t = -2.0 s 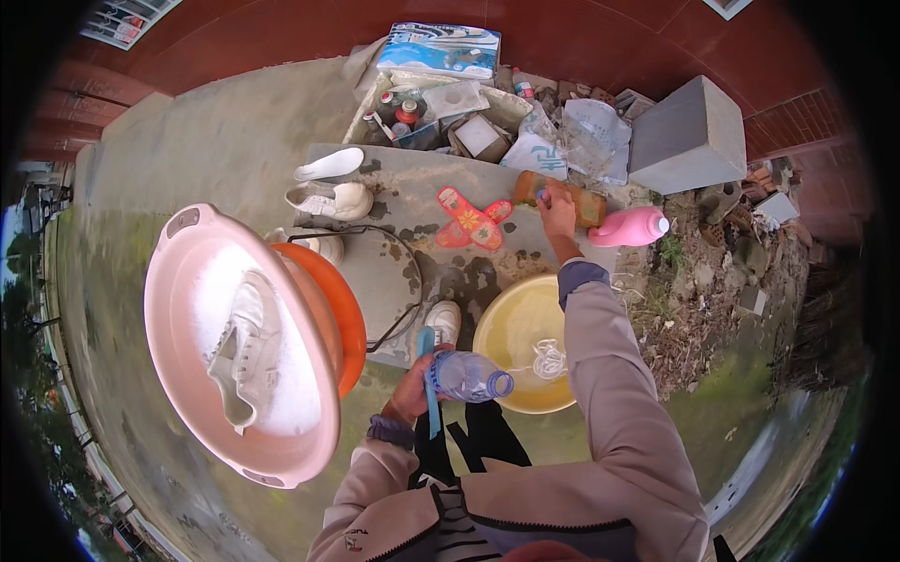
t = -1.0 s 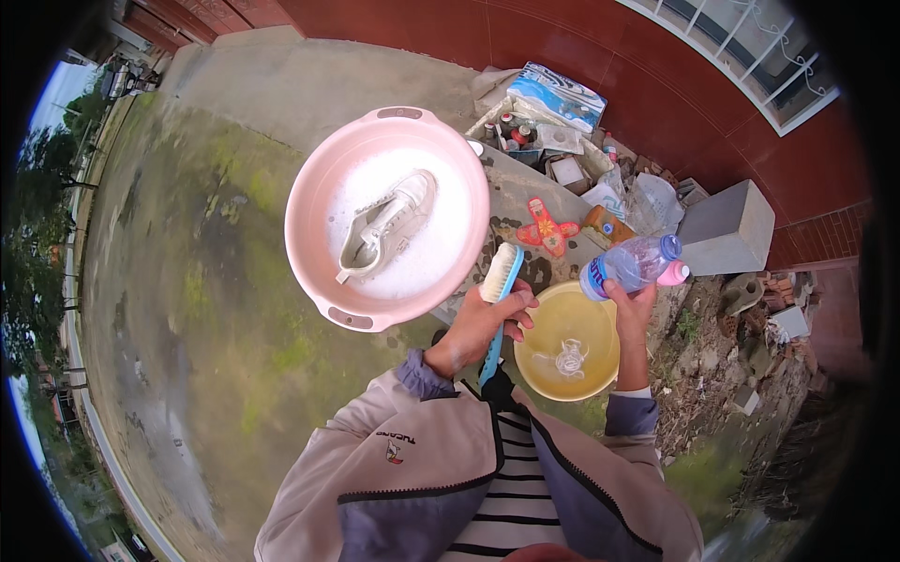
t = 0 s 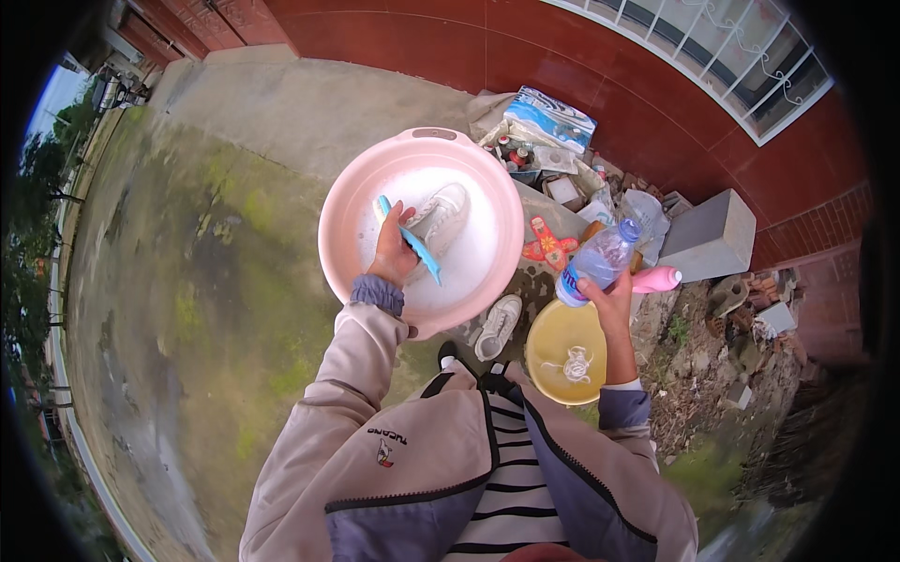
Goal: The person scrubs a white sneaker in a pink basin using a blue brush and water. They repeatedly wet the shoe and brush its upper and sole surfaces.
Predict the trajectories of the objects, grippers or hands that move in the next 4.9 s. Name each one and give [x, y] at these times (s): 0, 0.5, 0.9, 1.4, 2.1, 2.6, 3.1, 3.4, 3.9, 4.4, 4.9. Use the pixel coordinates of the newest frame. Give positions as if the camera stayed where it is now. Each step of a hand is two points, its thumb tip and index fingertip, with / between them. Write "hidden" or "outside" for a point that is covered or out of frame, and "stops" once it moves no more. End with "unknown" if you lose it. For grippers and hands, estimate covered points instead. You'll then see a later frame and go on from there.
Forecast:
white sneaker: [432, 222] [413, 224] [414, 221] [416, 225] [413, 228] [414, 228] [413, 229] [412, 226] [419, 227] [430, 230] [420, 241]
blue scrub brush: [408, 237] [406, 255] [409, 260] [412, 260] [413, 261] [413, 261] [410, 262] [409, 259] [409, 260] [389, 271] [374, 282]
clear plastic bottle: [598, 261] [553, 221] [512, 207] [498, 196] [500, 205] [500, 203] [499, 207] [494, 198] [522, 197] [612, 234] [595, 267]
left hand: [403, 203]/[416, 211] [408, 234]/[420, 225] [414, 242]/[426, 230] [416, 244]/[427, 231] [416, 243]/[427, 230] [416, 245]/[427, 233] [415, 242]/[425, 231] [414, 243]/[424, 230] [413, 245]/[424, 233] [388, 248]/[400, 238] [361, 257]/[374, 242]
right hand: [579, 283]/[600, 247] [549, 254]/[565, 198] [532, 239]/[527, 187] [525, 230]/[513, 175] [528, 228]/[514, 178] [527, 229]/[512, 178] [528, 229]/[512, 178] [524, 228]/[508, 173] [529, 227]/[533, 173] [593, 243]/[621, 227] [582, 266]/[604, 262]

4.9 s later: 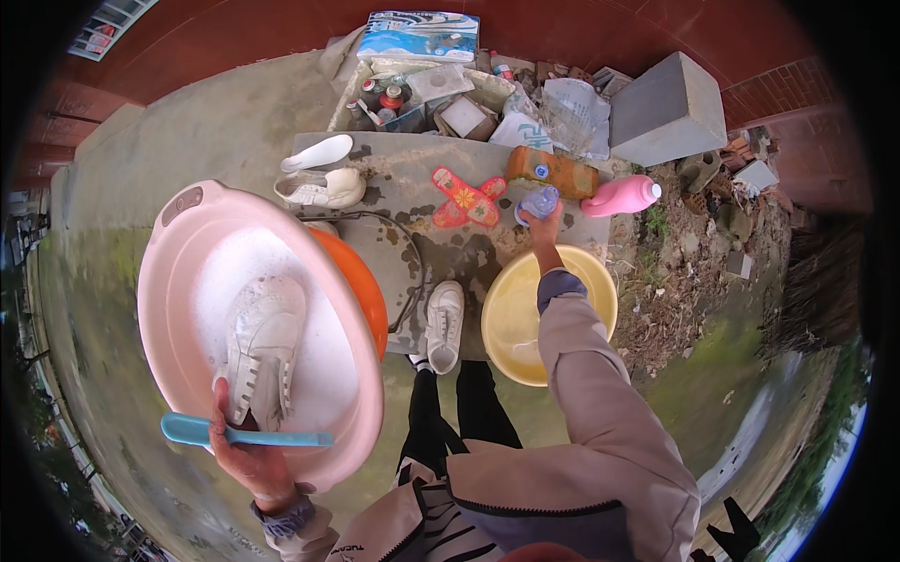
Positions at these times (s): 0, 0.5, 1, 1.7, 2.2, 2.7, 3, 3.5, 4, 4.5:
white sneaker: [263, 348] [264, 349] [266, 347] [247, 353] [271, 337] [273, 340] [276, 340] [274, 342] [265, 358] [277, 320]
blue scrub brush: [243, 436] [244, 435] [251, 418] [248, 378] [290, 297] [299, 290] [295, 326] [296, 314] [316, 273] [312, 293]
clear plastic bottle: [537, 205] [531, 212] [519, 229] stops
left hand: [211, 421]/[217, 381] [211, 421]/[218, 383] [226, 398]/[238, 363] [232, 363]/[261, 335] [270, 346]/[266, 317] [276, 345]/[271, 318] [281, 346]/[265, 316] [286, 355]/[261, 323] [275, 374]/[276, 364] [262, 317]/[279, 291]
right hand: [519, 209]/[547, 192] [510, 212]/[546, 211] [524, 232]/[522, 230] [263, 403]/[232, 378] [306, 308]/[286, 286] [312, 298]/[297, 280] [312, 335]/[297, 316] [314, 319]/[297, 304] [328, 279]/[323, 261] [338, 305]/[314, 284]

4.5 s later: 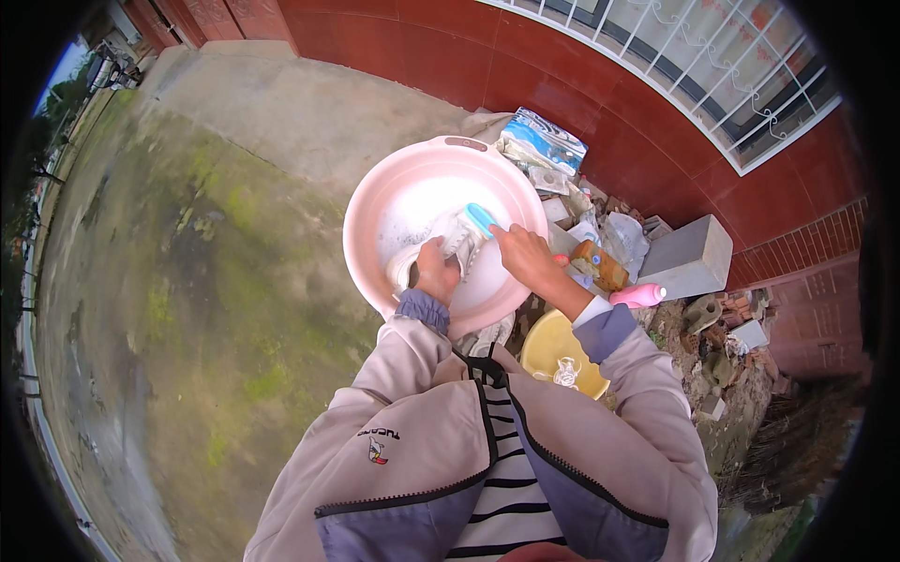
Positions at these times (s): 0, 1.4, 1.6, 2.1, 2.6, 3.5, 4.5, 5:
white sneaker: [440, 243] [415, 225] [420, 224] stops
blue scrub brush: [495, 232] [462, 239] [484, 236] [484, 233] [484, 229] [493, 238] [494, 233] [499, 230]
right hand: [509, 243]/[497, 229] [467, 247]/[461, 235] [481, 246]/[474, 235] [482, 244]/[475, 232] [480, 239]/[474, 228] [496, 242]/[491, 229] [490, 243]/[483, 231] [498, 233]/[496, 224]

